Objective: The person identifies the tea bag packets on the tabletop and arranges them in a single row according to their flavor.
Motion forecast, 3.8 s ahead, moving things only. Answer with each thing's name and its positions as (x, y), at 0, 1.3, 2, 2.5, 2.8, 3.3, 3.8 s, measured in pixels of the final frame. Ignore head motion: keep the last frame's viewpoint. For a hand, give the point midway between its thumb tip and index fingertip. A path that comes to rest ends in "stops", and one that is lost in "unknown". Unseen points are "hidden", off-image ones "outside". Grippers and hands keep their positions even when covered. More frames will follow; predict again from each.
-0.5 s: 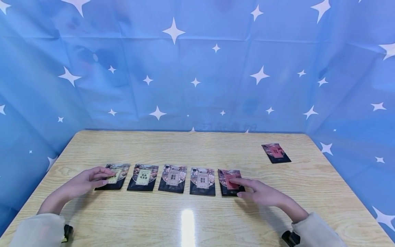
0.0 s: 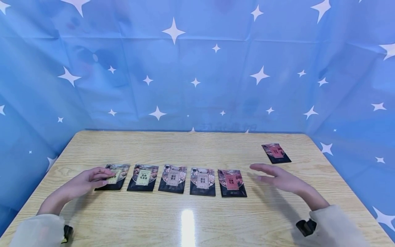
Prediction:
dark tea bag packet with red label: (276, 153) (275, 153) (271, 158) (271, 158) (271, 159) (267, 168) (262, 176)
right hand: (259, 171) (280, 163) (277, 160) (277, 158) (277, 160) (273, 168) (268, 178)

